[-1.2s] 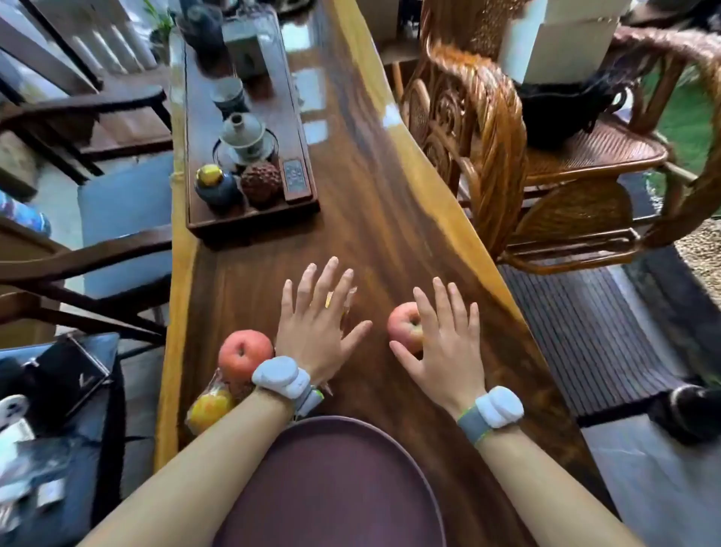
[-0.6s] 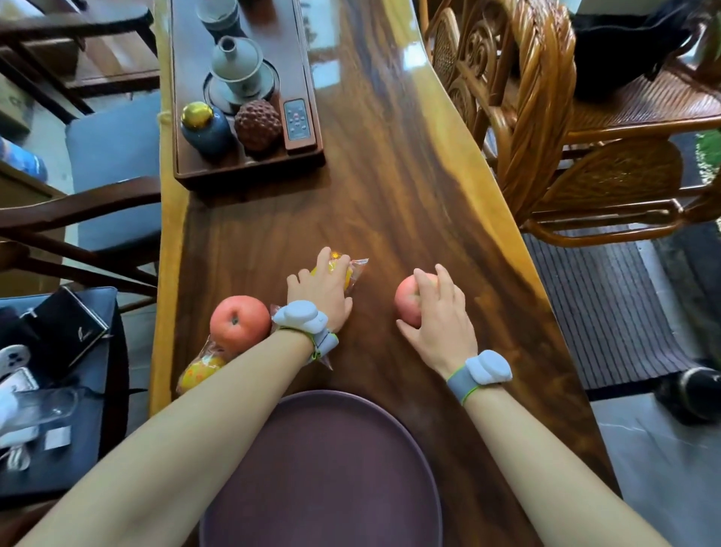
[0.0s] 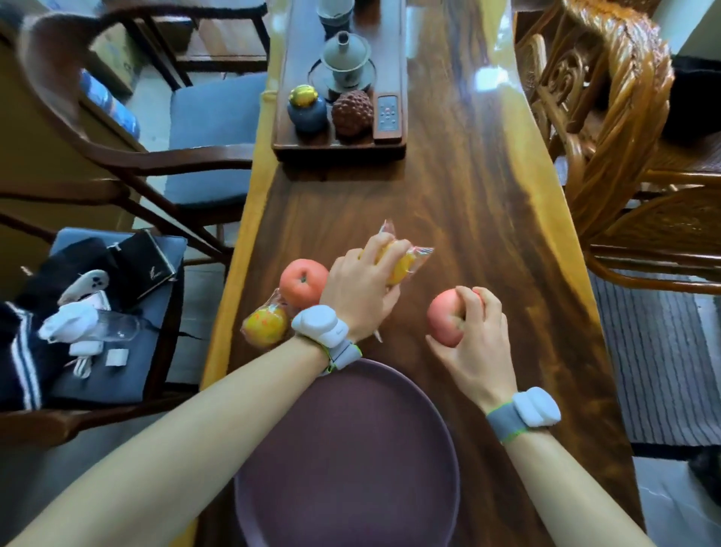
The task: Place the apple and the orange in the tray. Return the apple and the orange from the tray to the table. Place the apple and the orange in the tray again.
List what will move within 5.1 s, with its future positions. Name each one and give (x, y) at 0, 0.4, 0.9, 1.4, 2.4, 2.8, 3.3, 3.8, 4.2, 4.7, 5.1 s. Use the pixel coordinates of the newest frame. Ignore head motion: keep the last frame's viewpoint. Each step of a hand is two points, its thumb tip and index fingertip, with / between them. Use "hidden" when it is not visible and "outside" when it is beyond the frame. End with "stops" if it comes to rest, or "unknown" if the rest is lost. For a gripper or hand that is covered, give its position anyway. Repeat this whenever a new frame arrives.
pink-yellow apple: (451, 317) (405, 411) (383, 422) stops
red apple: (304, 283) (304, 283) (304, 283) (304, 283) (312, 281) (311, 277) (254, 364) (272, 488) (293, 477) (288, 491) (287, 493)
plastic-wrapped orange with blue sticker: (395, 261) (334, 366) (312, 395) (310, 395) (305, 402) stops
plastic-wrapped orange: hidden (358, 307) (358, 307) (358, 307) (356, 305) (364, 305) (338, 386) (340, 508) (359, 497) (356, 508) (363, 518)
left hand: (397, 284)/(402, 245) (331, 390)/(338, 349) (314, 419)/(317, 381) (325, 418)/(320, 377) (324, 308)/(309, 260) (322, 307)/(306, 257) (267, 412)/(239, 344) outside/(260, 476) (298, 530)/(288, 464) (299, 507)/(278, 438) (279, 358)/(257, 323)
right hand: (430, 340)/(460, 293) (393, 444)/(404, 388) (375, 460)/(375, 403) (366, 460)/(376, 398) (356, 327)/(359, 287) (357, 326)/(364, 289) (320, 420)/(334, 370) outside/(334, 502) (344, 542)/(358, 493) (321, 542)/(350, 481) (327, 486)/(348, 440)

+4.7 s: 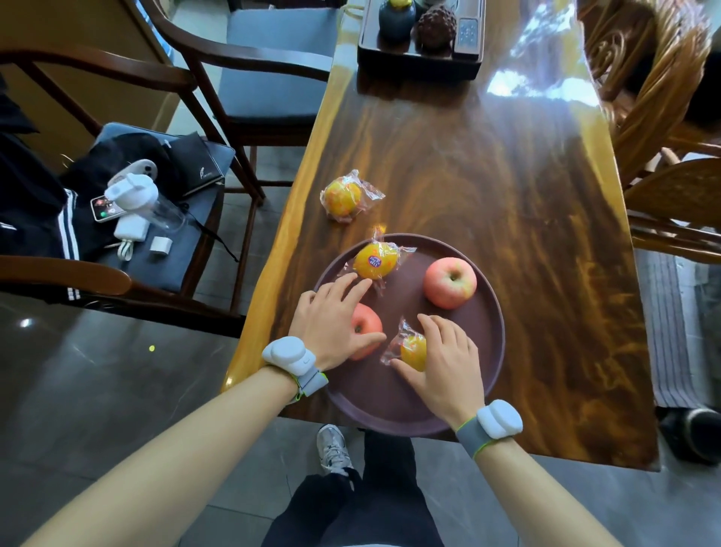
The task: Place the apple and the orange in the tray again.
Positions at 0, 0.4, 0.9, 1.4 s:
plastic-wrapped orange: (342, 197) (342, 197) (350, 198) (410, 214)
left hand: (382, 326)/(363, 274) (363, 216)/(347, 183) (361, 209)/(347, 181) (425, 237)/(415, 197)
right hand: (395, 359)/(421, 319) (411, 307)/(427, 279) (422, 295)/(436, 272) (465, 309)/(475, 287)

